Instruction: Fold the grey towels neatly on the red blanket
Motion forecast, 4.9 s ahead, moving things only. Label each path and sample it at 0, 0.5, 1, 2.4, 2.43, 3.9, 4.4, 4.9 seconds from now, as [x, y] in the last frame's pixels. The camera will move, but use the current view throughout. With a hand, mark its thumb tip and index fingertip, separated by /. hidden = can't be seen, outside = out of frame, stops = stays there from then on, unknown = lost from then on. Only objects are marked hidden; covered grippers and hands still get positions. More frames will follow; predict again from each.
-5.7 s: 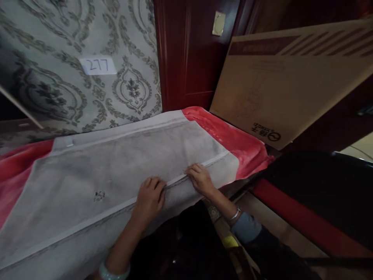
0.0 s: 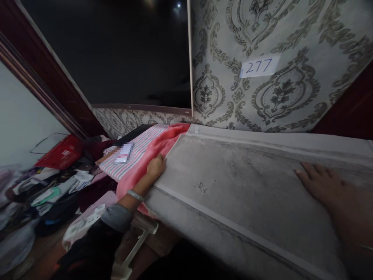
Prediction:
grey towel: [262, 191] [268, 195] [267, 198] [269, 184] stops
left hand: [165, 159]/[163, 161] [160, 166]/[160, 166] [170, 196]/[175, 186] [190, 172]/[186, 158] [187, 171]/[183, 158] [240, 154]/[237, 144] [237, 151]/[234, 142] [235, 151]/[234, 141]

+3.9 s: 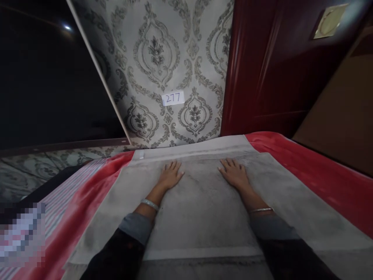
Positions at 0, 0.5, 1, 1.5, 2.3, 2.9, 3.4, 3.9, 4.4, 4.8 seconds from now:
left hand: [183, 172]/[180, 163] [181, 170]/[178, 162] [180, 170]/[178, 161] [181, 166]/[179, 158] [182, 170]/[179, 162] [203, 174]/[200, 163] [174, 175]/[173, 165] [131, 174]/[129, 168] [179, 174]/[177, 164] [182, 175]/[180, 165]
right hand: [220, 168]/[220, 161] [215, 167]/[214, 160] [262, 159]/[262, 153] [246, 180]/[244, 169] [222, 162]/[223, 154] [219, 166]/[220, 159] [220, 168]/[221, 161] [220, 168]/[221, 160] [219, 166]/[220, 159] [234, 162]/[235, 155]

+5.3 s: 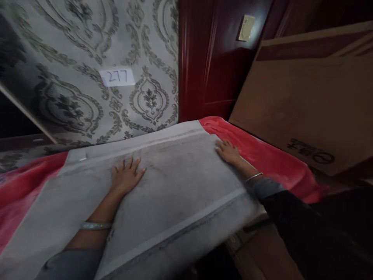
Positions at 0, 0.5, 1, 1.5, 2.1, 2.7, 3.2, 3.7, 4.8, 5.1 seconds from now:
grey towel: [163, 180] [163, 180] [163, 180] [158, 196] [155, 206] [155, 223] [155, 223] [155, 223] [154, 230] [154, 227]
left hand: [144, 169]/[139, 159] [142, 173]/[141, 162] [127, 235]/[129, 210] [155, 248]/[157, 228] [155, 245]/[162, 242] [121, 249]/[122, 225] [113, 262]/[101, 236] outside outside outside
right hand: [215, 149]/[215, 143] [234, 167]/[232, 159] [246, 180]/[242, 171] [206, 218]/[197, 209] [209, 216]/[201, 218] [204, 212]/[197, 196] [206, 226]/[197, 207] [153, 246]/[146, 222] [151, 255]/[143, 249] [152, 252]/[142, 256]

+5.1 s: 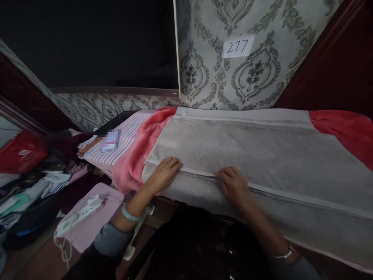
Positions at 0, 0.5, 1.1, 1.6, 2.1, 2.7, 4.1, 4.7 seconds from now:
grey towel: [249, 152] [247, 151] [249, 148] [253, 141] [255, 142] [256, 143] [252, 146] [252, 146]
left hand: [177, 170]/[184, 167] [175, 170]/[180, 170] [212, 174]/[219, 170] [221, 172]/[223, 170] [231, 174]/[233, 174] [227, 174]/[230, 176] [239, 186]/[244, 170] [198, 182]/[203, 173]
right hand: [221, 177]/[212, 175] [219, 178]/[213, 178] [239, 176]/[234, 173] [278, 187]/[271, 179] [300, 190]/[287, 186] [300, 191]/[289, 187] outside [288, 183]/[281, 170]

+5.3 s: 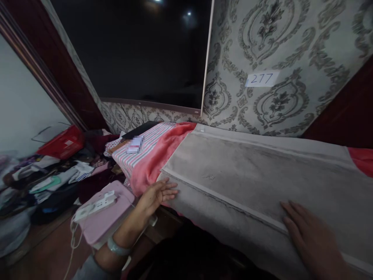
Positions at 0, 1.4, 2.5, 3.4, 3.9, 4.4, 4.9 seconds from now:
grey towel: [268, 179] [322, 193] [295, 184] [294, 186] [291, 186] [282, 186] [295, 184]
left hand: [169, 181]/[170, 179] [271, 179]/[272, 179] [275, 209]/[277, 210] [227, 167]/[224, 159] [229, 169]/[223, 160] unknown
right hand: [285, 222]/[280, 204] [305, 211]/[293, 196] [282, 172]/[274, 158] [280, 174]/[279, 164] [281, 175]/[280, 165] [283, 175]/[284, 167] [260, 178]/[263, 165]

